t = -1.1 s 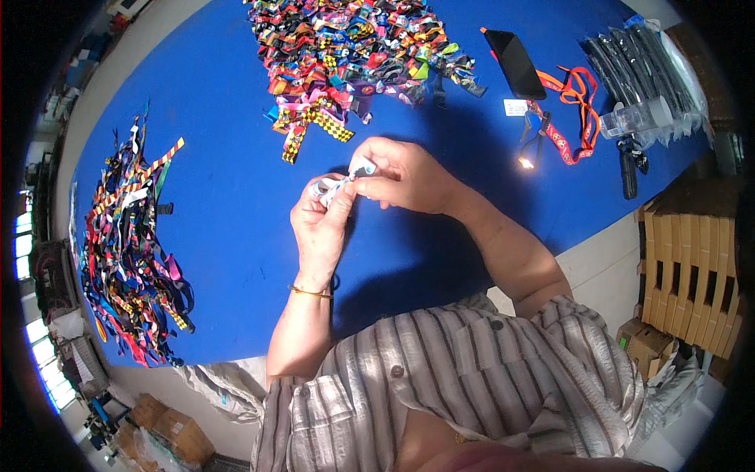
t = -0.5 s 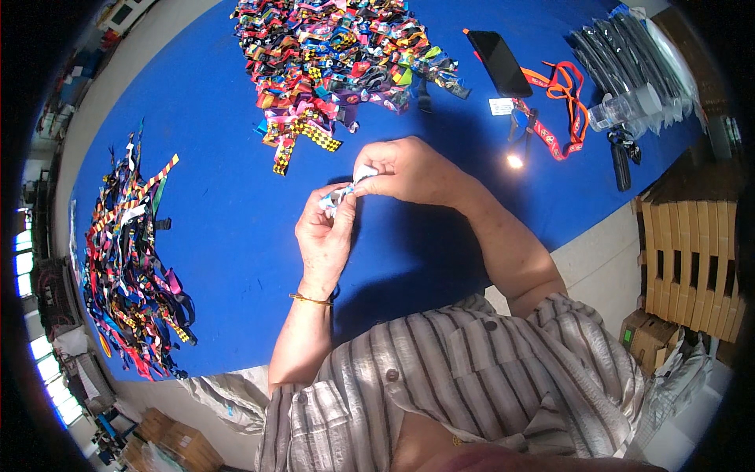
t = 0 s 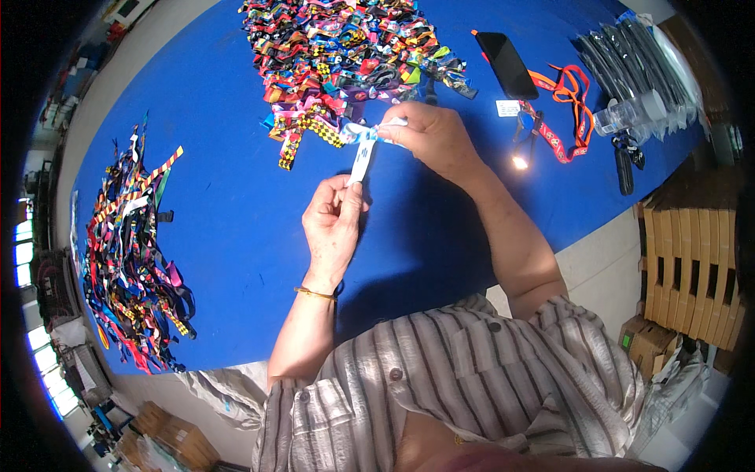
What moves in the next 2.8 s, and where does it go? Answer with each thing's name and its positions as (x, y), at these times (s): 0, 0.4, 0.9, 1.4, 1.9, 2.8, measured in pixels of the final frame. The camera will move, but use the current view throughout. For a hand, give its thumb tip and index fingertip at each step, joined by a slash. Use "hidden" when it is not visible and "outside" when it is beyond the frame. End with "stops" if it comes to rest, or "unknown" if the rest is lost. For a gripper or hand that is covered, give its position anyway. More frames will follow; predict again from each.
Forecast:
light blue and white ribbon bow: (367, 136) (370, 108) (366, 101) (367, 101) (362, 104) (360, 102)
left hand: (358, 185)/(358, 180) (367, 187)/(368, 185) stops
right hand: (383, 134)/(388, 128) (388, 105)/(393, 96) (382, 100)/(403, 93) (380, 103)/(407, 102) (384, 121)/(383, 119) (361, 135)/(369, 120)

